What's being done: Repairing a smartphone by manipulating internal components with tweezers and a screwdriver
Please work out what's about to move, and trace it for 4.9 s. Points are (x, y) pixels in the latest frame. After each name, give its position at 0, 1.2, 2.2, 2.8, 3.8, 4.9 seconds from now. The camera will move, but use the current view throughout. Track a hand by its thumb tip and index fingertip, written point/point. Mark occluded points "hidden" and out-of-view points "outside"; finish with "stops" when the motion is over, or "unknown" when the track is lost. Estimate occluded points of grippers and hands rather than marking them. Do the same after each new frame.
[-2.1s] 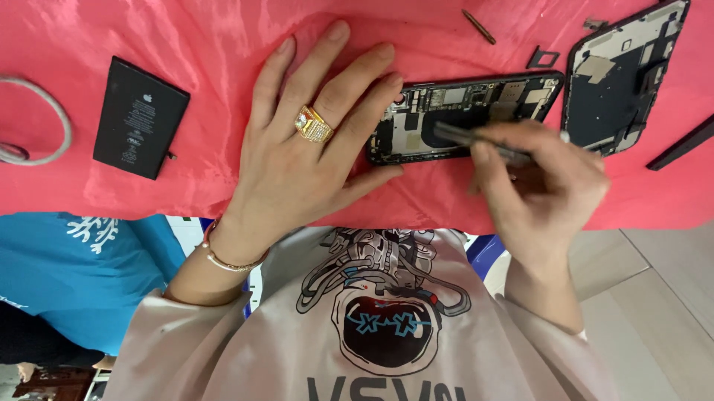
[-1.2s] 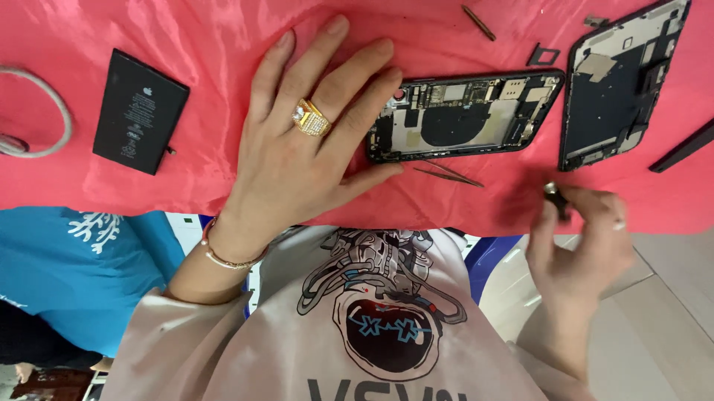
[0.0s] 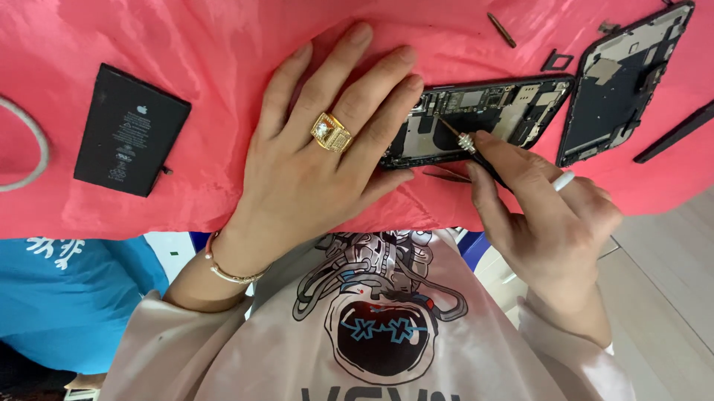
black-handled precision screwdriver: (484, 164) (464, 153) (459, 147) (462, 152) (458, 150) (455, 151)
left hand: (428, 175)/(417, 76) (406, 178)/(399, 90) (395, 172)/(388, 93) (397, 173)/(381, 94) stops
right hand: (478, 156)/(483, 148) (468, 155)/(506, 185) (456, 143)/(506, 188) (458, 141)/(497, 176) (447, 143)/(497, 183) (432, 150)/(472, 154)

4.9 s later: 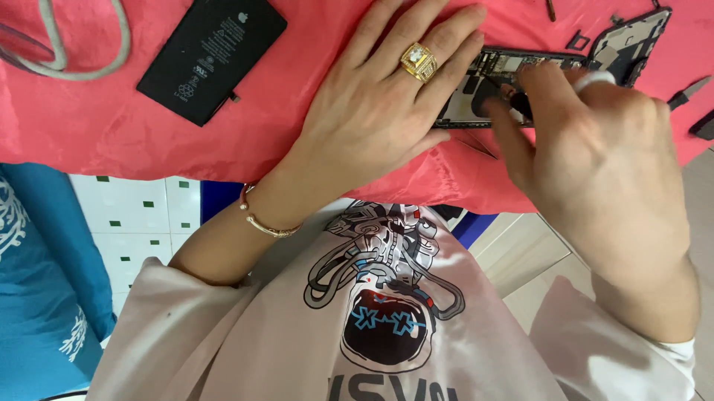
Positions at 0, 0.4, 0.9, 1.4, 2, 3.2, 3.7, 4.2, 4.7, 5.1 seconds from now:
black-handled precision screwdriver: (519, 101) (518, 103) (519, 102) (516, 103) (511, 100) (544, 167) (535, 168) (539, 164) stops
left hand: (454, 129)/(473, 36) (450, 129)/(475, 35) (451, 130)/(474, 34) (451, 129)/(470, 35) (451, 127)/(472, 33) (517, 136)/(517, 46) (512, 126)/(505, 44) (499, 122)/(494, 42) (495, 120)/(483, 41) (497, 119)/(497, 35)
right hand: (494, 102)/(537, 102) (513, 115)/(536, 97) (511, 92)/(556, 133) (504, 114)/(531, 85) (511, 95)/(547, 130) (567, 163)/(581, 153) (573, 159)/(576, 151) (576, 153)/(579, 144) (570, 151)/(576, 144) (577, 154)/(578, 147)

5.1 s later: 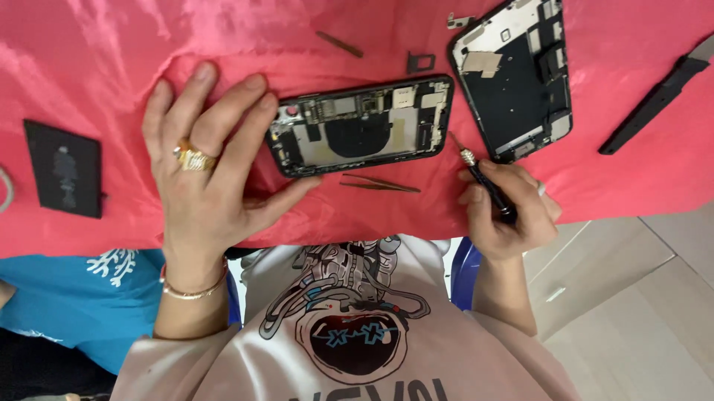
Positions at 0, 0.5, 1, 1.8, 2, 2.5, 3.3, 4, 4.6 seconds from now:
metal tweezers: (380, 184) (380, 184) (380, 184) (380, 184) (380, 184) (368, 187) (394, 210) (517, 131) (512, 124)
black-handled precision screwdriver: (486, 183) (492, 173) (466, 179) (430, 173) (425, 167) (436, 181) stops
left hand: (324, 172)/(273, 99) (309, 180)/(266, 107) (321, 177)/(278, 109) (330, 177)/(288, 111) (334, 177)/(293, 108) (331, 172)/(290, 107) (319, 167)/(277, 108) (313, 163)/(277, 111) (313, 162)/(275, 117)
right hand: (482, 179)/(486, 169) (482, 184)/(490, 168) (469, 188)/(476, 180) (473, 189)/(468, 186) (465, 187)/(467, 185) (422, 200)/(407, 189) (414, 198)/(414, 166) (528, 95)/(538, 98) (519, 84)/(531, 85)

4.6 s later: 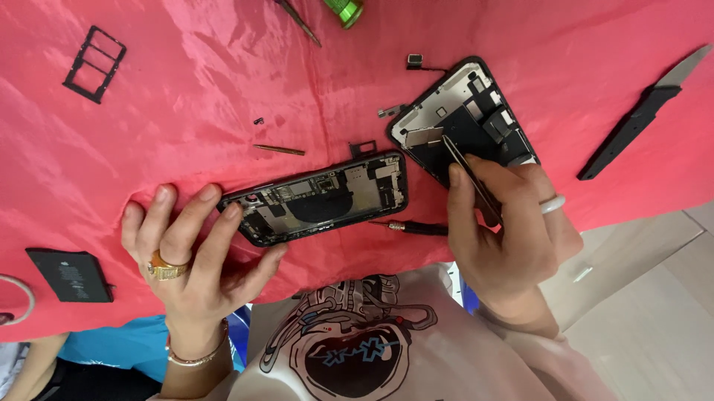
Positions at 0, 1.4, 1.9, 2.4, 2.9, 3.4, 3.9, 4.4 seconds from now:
metal tweezers: (473, 179) (504, 208) (486, 267) (400, 217) (395, 193) (394, 188) (394, 187) hidden
left hand: (282, 245)/(238, 214) (283, 244)/(239, 210) (283, 255)/(233, 218) (276, 270)/(226, 239) (268, 264)/(227, 234) (268, 262)/(229, 231) (267, 264)/(228, 230) (267, 266)/(223, 234)
right hand: (461, 163)/(472, 164) (485, 206)/(493, 206) (465, 304)/(463, 282) (361, 238)/(368, 244) (349, 204)/(354, 214) (347, 199)/(352, 208) (348, 198)/(353, 206) (349, 267)/(355, 266)

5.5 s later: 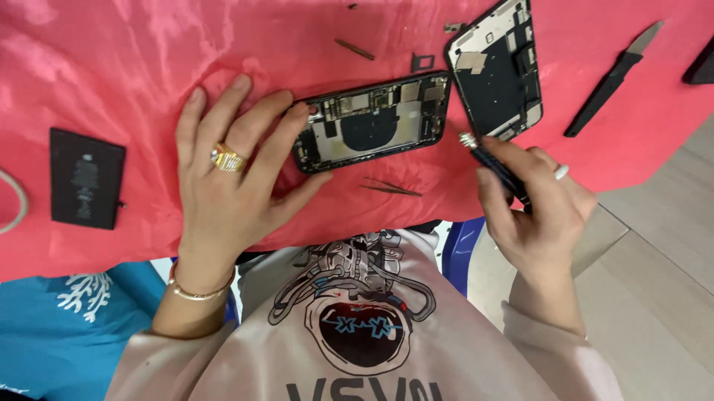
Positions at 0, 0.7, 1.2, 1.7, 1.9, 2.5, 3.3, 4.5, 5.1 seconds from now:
black-handled precision screwdriver: (498, 169) (484, 153) (458, 134) (457, 130) (450, 123) (435, 108) (438, 99) hidden hidden
left hand: (329, 159)/(302, 109) (333, 155)/(303, 108) (327, 153)/(303, 107) (326, 155)/(302, 108) (326, 156)/(302, 109) (320, 162)/(295, 110) (306, 167)/(288, 110) (294, 234)/(263, 167) (319, 206)/(288, 146)
right hand: (486, 163)/(491, 146) (476, 130)/(472, 129) (441, 116)/(441, 104) (446, 112)/(441, 101) (443, 113)/(436, 102) (432, 125)/(434, 110) (404, 111)/(449, 133) (438, 165)/(430, 128) (421, 129)/(424, 132)

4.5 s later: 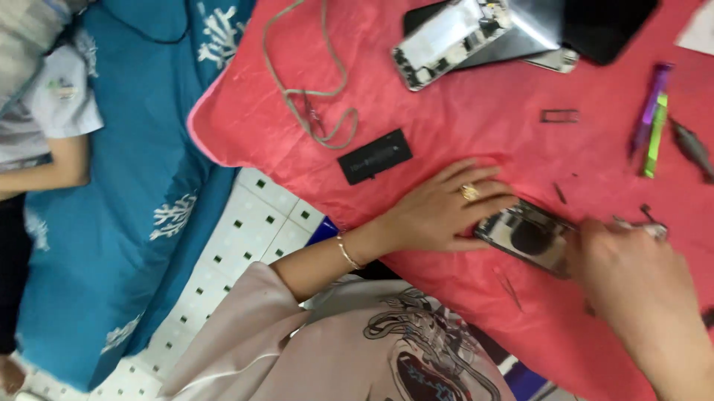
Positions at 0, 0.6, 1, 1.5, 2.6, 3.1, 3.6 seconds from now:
left hand: (492, 248)/(516, 200) (512, 245)/(532, 201) (517, 239)/(530, 198) (522, 241)/(531, 199) (517, 217)/(519, 184) stops
right hand: (593, 278)/(605, 250) (609, 242)/(606, 247) (607, 235)/(606, 235) (610, 239)/(599, 240) (586, 227)/(617, 252) (587, 226)/(612, 250) (583, 225)/(608, 251)

